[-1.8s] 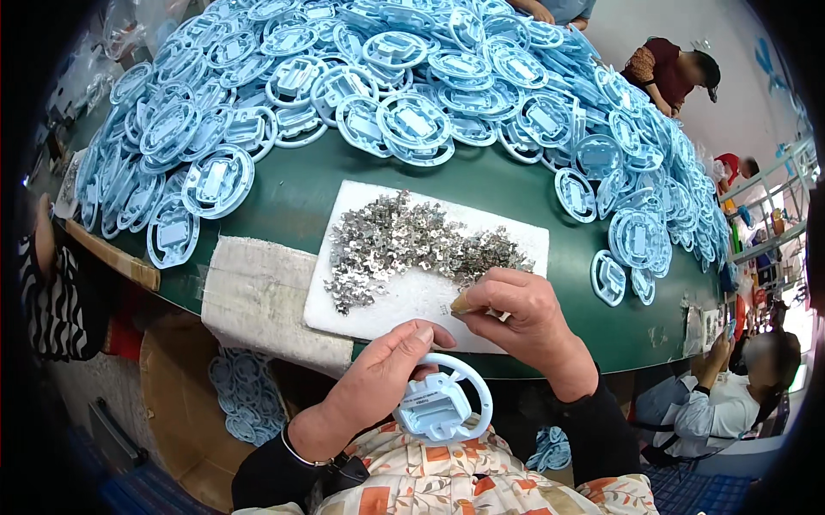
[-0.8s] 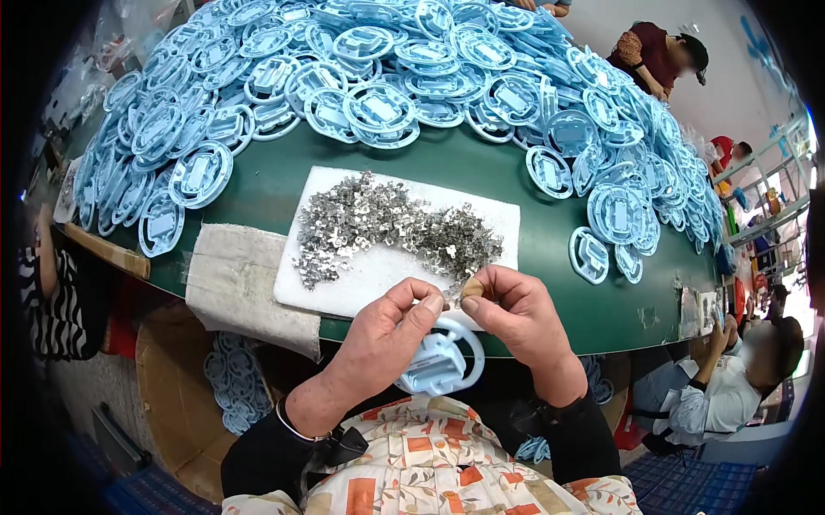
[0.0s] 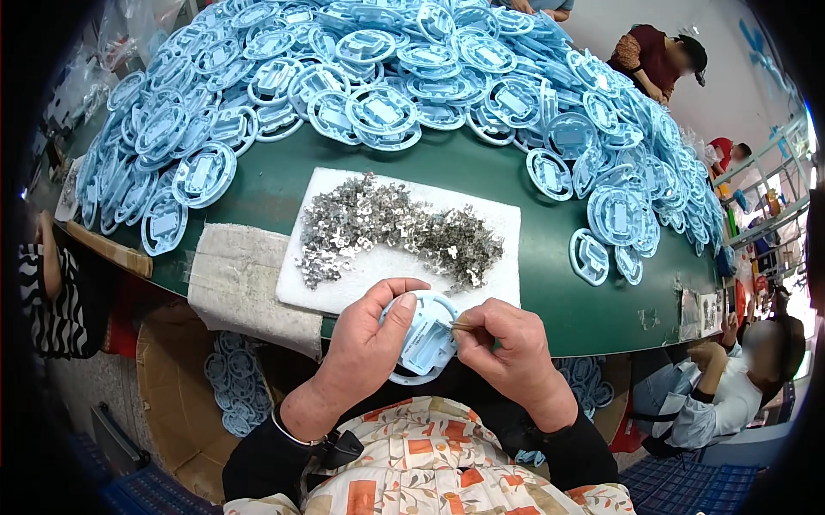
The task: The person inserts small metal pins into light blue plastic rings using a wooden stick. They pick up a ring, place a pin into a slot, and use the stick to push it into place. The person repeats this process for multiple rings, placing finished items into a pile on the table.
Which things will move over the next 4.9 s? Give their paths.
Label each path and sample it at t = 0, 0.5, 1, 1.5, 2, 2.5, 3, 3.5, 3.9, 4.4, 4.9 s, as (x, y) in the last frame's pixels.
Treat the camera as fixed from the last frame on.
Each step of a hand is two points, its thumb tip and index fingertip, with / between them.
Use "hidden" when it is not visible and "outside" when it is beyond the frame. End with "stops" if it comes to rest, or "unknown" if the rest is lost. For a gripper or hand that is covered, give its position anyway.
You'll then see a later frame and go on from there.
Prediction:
light blue plastic ring: (420, 336) (420, 339) (420, 339) (425, 340) (423, 334) (422, 335) (420, 337) (423, 337) (423, 338) (426, 342) (445, 358)
thin metal pushing stick: (464, 327) (456, 310) (453, 300) (468, 308) hidden hidden hidden hidden hidden (485, 317) (476, 317)
left hand: (412, 301)/(426, 292) (413, 303)/(423, 293) (409, 303)/(421, 295) (403, 300)/(423, 286) (402, 298)/(414, 285) (399, 301)/(413, 287) (397, 303)/(411, 289) (396, 304)/(412, 289) (397, 305)/(413, 291) (396, 308)/(415, 287) (429, 336)/(441, 296)
right hand: (459, 335)/(464, 329) (446, 325)/(453, 314) (441, 321)/(447, 316) (457, 323)/(455, 309) (464, 329)/(455, 302) (472, 338)/(448, 310) (471, 339)/(447, 312) (478, 340)/(457, 315) (475, 341)/(453, 315) (477, 336)/(472, 308) (476, 334)/(469, 345)

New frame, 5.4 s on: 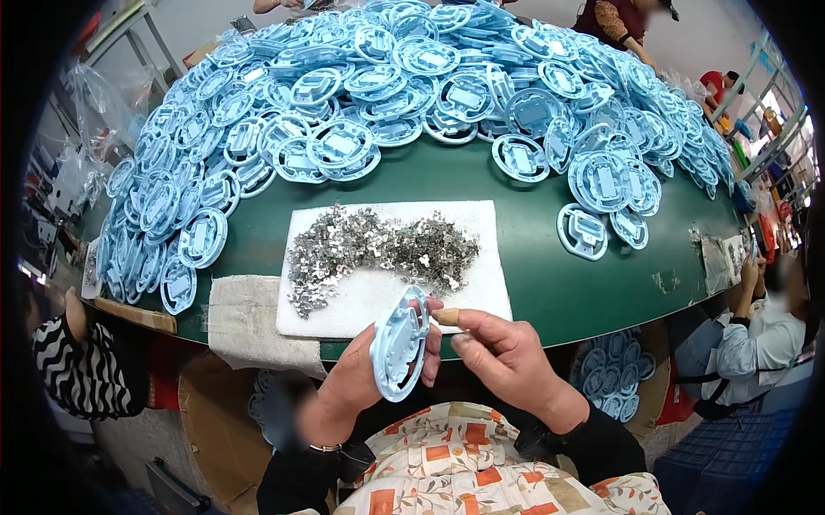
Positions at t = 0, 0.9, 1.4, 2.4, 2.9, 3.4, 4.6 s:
light blue plastic ring: (402, 344) (453, 339) (391, 388) (405, 375) (432, 354) (423, 340) (419, 341)
thin metal pushing stick: hidden hidden (375, 308) (428, 289) (506, 294) (453, 319) (446, 338)
small metal pin: hidden hidden hidden (410, 316) (474, 319) hidden hidden
left hand: (398, 322)/(433, 306) (413, 345)/(416, 294) (378, 366)/(390, 361) (407, 327)/(410, 331) (426, 322)/(440, 313) (406, 305)/(416, 300) (407, 301)/(415, 294)
right hand: (456, 340)/(438, 311) (493, 366)/(486, 352) (385, 317)/(375, 303) (412, 315)/(415, 314) (477, 320)/(478, 321) (441, 329)/(446, 321) (435, 330)/(439, 324)

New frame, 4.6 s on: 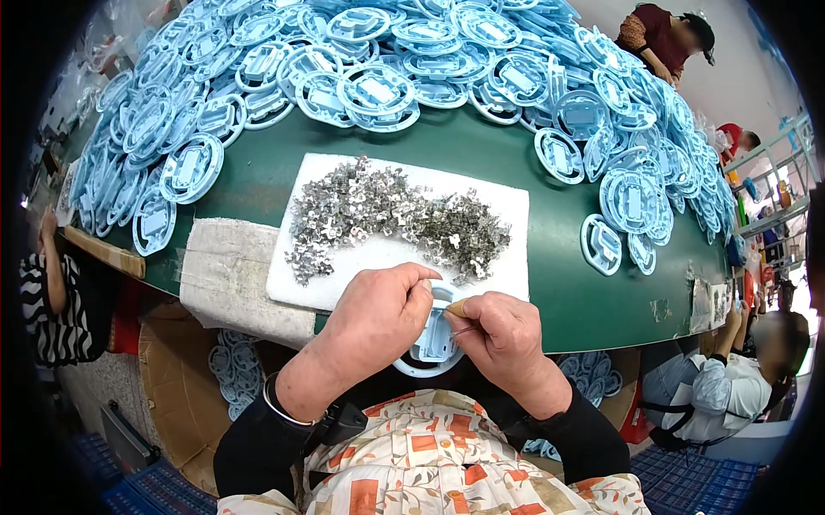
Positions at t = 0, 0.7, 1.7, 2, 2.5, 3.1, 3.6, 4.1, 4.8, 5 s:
light blue plastic ring: (431, 330) (431, 330) (434, 329) (438, 326) (441, 331) (467, 363) (415, 341) (405, 342) (415, 337) (345, 356)
thin metal pushing stick: (463, 331) hidden hidden hidden (509, 298) (503, 315) (503, 311) (481, 303) (426, 292) (408, 288)
left hand: (427, 283)/(431, 276) (422, 279)/(429, 276) (424, 279)/(432, 273) (427, 280)/(435, 274) (426, 286)/(447, 276) (452, 345)/(472, 296) (416, 306)/(467, 304) (404, 328)/(452, 317) (382, 316)/(405, 284) (327, 310)/(379, 297)
right hand: (451, 321)/(459, 316) (483, 332)/(467, 306) (497, 332)/(476, 312) (498, 330)/(487, 319) (498, 322)/(492, 310) (497, 337)/(482, 342) (484, 327)/(471, 321) (450, 320)/(458, 323) (449, 383)/(450, 356) (394, 301)/(392, 284)

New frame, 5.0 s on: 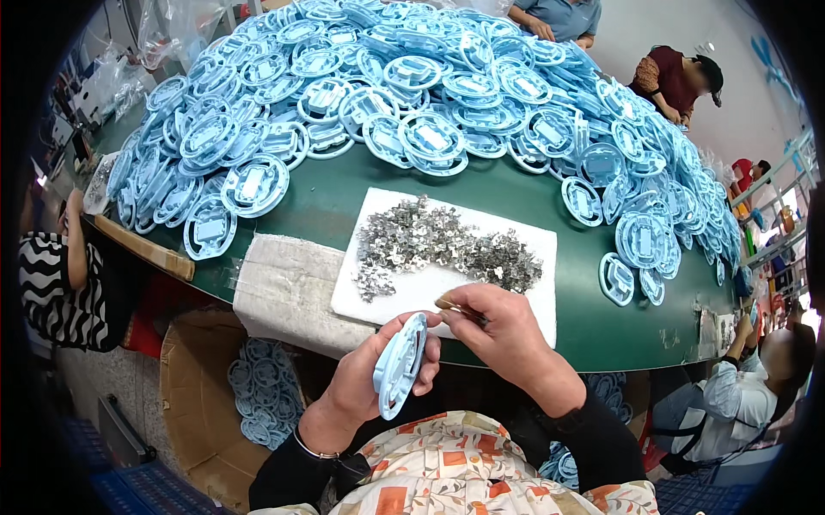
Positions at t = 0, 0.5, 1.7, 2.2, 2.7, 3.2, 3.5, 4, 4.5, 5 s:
light blue plastic ring: (401, 366) (349, 357) (367, 373) (396, 359) (416, 387) (451, 352) (459, 346) (455, 340) (440, 384) (422, 360)
thin metal pushing stick: (459, 309) (403, 296) (417, 289) (424, 285) (431, 281) (510, 310) (517, 306) (558, 306) (431, 300) (466, 290)
small metal pin: hidden hidden hidden hidden hidden hidden hidden (537, 322) (399, 301) hidden
left hand: (389, 324)/(434, 316) (347, 319)/(395, 315) (382, 324)/(408, 337) (404, 305)/(439, 322) (420, 331)/(443, 342) (440, 310)/(454, 311) (424, 303)/(445, 295) (439, 312)/(452, 306) (439, 357)/(446, 358) (410, 328)/(427, 318)
right hand: (447, 320)/(445, 305) (414, 302)/(416, 295) (438, 292)/(442, 288) (475, 314)/(476, 313) (441, 294)/(441, 290) (482, 325)/(473, 323) (494, 318)/(482, 319) (535, 314)/(532, 309) (435, 309)/(432, 299) (451, 319)/(453, 314)

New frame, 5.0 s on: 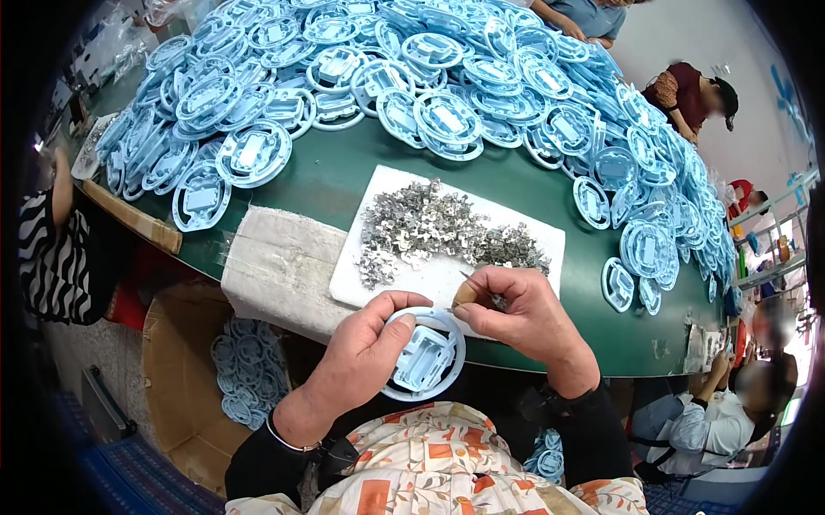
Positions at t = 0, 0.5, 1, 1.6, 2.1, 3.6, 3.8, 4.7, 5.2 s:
light blue plastic ring: (423, 354) (461, 339) (466, 342) (463, 341) (465, 342) (463, 340) (462, 337) (455, 355) (412, 361)
thin metal pushing stick: (476, 283) (493, 306) (496, 303) (482, 315) hidden hidden hidden (541, 316) (496, 322)
left hand: (414, 319)/(431, 309) (457, 300)/(468, 290) (460, 299)/(467, 289) (457, 299)/(464, 288) (455, 295)/(462, 289) (456, 289)/(462, 288) (451, 289)/(461, 283) (440, 299)/(461, 297) (433, 307)/(460, 335)
right hand: (459, 313)/(460, 308) (495, 327)/(498, 322) (495, 320)/(499, 314) (482, 325)/(488, 315) (503, 342)/(492, 313) (515, 344)/(506, 330) (515, 352)/(507, 332) (529, 337)/(529, 317) (476, 349)/(485, 298)

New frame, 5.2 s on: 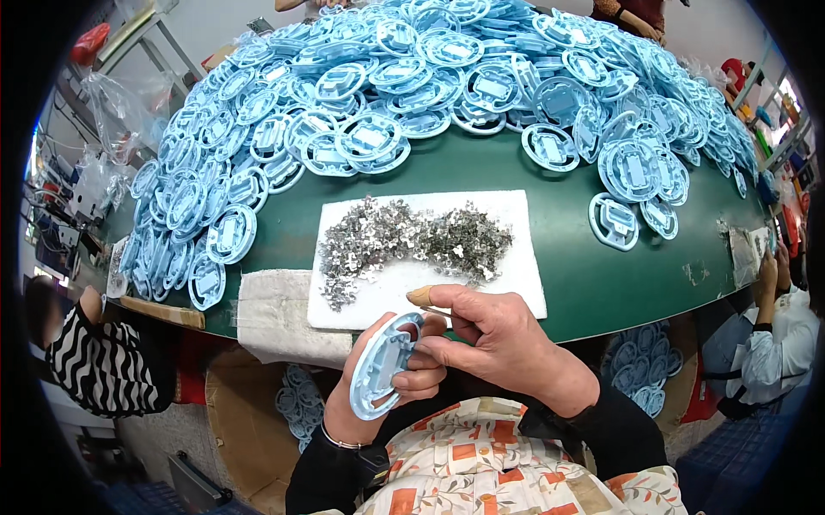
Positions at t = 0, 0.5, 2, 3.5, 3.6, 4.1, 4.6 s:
light blue plastic ring: (385, 366) (396, 368) (399, 361) (450, 325) (449, 323) (446, 316) (446, 315)
thin metal pushing stick: (438, 312) (435, 294) (422, 329) (515, 293) (506, 296) (462, 306) hidden
left hand: (396, 312)/(423, 332) (413, 320)/(434, 348) (410, 318)/(434, 340) (420, 294)/(439, 293) (422, 297)/(440, 294) (427, 292)/(439, 278) (442, 297)/(440, 278)
right hand: (428, 342)/(417, 293) (427, 340)/(427, 328) (454, 346)/(444, 325) (484, 309)/(476, 299) (492, 301)/(486, 288) (485, 327)/(468, 290) (486, 327)/(462, 287)

